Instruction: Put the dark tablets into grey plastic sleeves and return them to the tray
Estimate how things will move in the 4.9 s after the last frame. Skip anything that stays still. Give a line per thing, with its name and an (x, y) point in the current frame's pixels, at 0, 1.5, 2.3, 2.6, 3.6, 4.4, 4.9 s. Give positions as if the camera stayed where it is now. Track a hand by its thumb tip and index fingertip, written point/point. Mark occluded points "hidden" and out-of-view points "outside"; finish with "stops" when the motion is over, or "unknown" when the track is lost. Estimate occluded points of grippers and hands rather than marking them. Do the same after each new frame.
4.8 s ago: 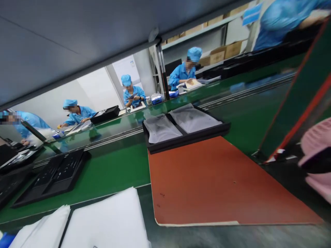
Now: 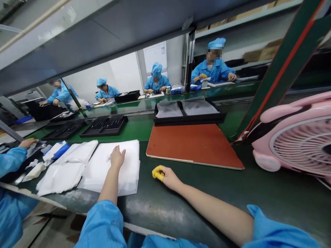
black two-compartment tray: (105, 126) (118, 127) (154, 148) (191, 160) (199, 155) (194, 150) (194, 150)
dark tablet with printed screen film: (114, 123) (128, 122) (167, 139) (205, 146) (207, 144) (202, 141) (202, 141)
dark tablet with printed screen film: (98, 123) (113, 124) (142, 132) (162, 140) (166, 139) (162, 136) (162, 136)
left hand: (124, 151)/(119, 147) (132, 131)/(130, 131) (111, 144)/(108, 145) (132, 161)/(126, 159) (130, 161)/(131, 167) (120, 165)/(115, 160) (129, 165)/(128, 163)

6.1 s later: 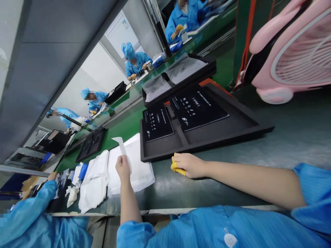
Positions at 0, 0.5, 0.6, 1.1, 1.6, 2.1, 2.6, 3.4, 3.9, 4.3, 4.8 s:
dark tablet with printed screen film: (198, 108) (198, 108) (198, 108) (197, 110) (196, 107) (217, 89) (220, 133) (182, 164) (178, 159) (170, 161) (165, 154)
grey plastic sleeve: (130, 164) (165, 180) (176, 181) (173, 172) (173, 172) (164, 182) (160, 193) (132, 182) (147, 165) (171, 163) (168, 155)
left hand: (125, 157)/(128, 160) (197, 172)/(198, 175) (202, 170)/(199, 168) (211, 173)/(206, 167) (205, 168)/(201, 159) (192, 160)/(191, 164) (167, 165)/(168, 172) (152, 170)/(154, 180) (186, 151)/(187, 155) (170, 151)/(162, 138) (150, 150)/(149, 149)
right hand: (174, 169)/(175, 171) (186, 152)/(181, 146) (188, 142)/(185, 138) (175, 97)/(175, 90) (168, 88)/(173, 87) (210, 75)/(210, 73) (265, 129)/(263, 118) (193, 163)/(193, 160) (181, 151)/(184, 152) (177, 148)/(178, 151) (189, 138)/(174, 127)

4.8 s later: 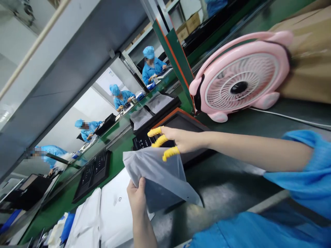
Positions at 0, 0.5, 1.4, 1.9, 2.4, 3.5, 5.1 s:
dark tablet with printed screen film: (158, 179) (162, 173) (133, 191) (167, 148) (175, 138) (176, 134) (176, 134)
dark tablet with printed screen film: (144, 142) (144, 142) (144, 142) (144, 142) (144, 142) (151, 150) (172, 151)
grey plastic sleeve: (159, 179) (162, 171) (134, 187) (166, 148) (175, 138) (176, 134) (176, 134)
grey plastic sleeve: (117, 210) (117, 210) (117, 210) (117, 210) (117, 210) (122, 206) (156, 224)
left hand: (142, 176)/(141, 176) (146, 176)/(146, 173) (119, 172)/(126, 174) (152, 174)/(153, 170) (155, 175)/(159, 176) (137, 186)/(138, 186) (175, 192)/(170, 193)
right hand: (165, 159)/(155, 151) (152, 126)/(157, 120) (165, 172)/(164, 168) unknown

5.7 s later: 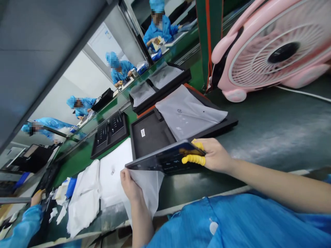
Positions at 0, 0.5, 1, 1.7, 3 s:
dark tablet with printed screen film: (165, 158) (168, 154) (150, 160) (152, 160) (157, 134)
grey plastic sleeve: (145, 193) (140, 165) (148, 162) (152, 160) (158, 133)
left hand: (128, 167)/(131, 170) (172, 177)/(174, 188) (174, 156)/(178, 159) (135, 160)/(133, 167) (145, 131)/(142, 134)
right hand: (185, 159)/(191, 159) (178, 144)/(179, 143) (163, 151)/(168, 154) (169, 140)/(168, 136) (174, 179)/(170, 181)

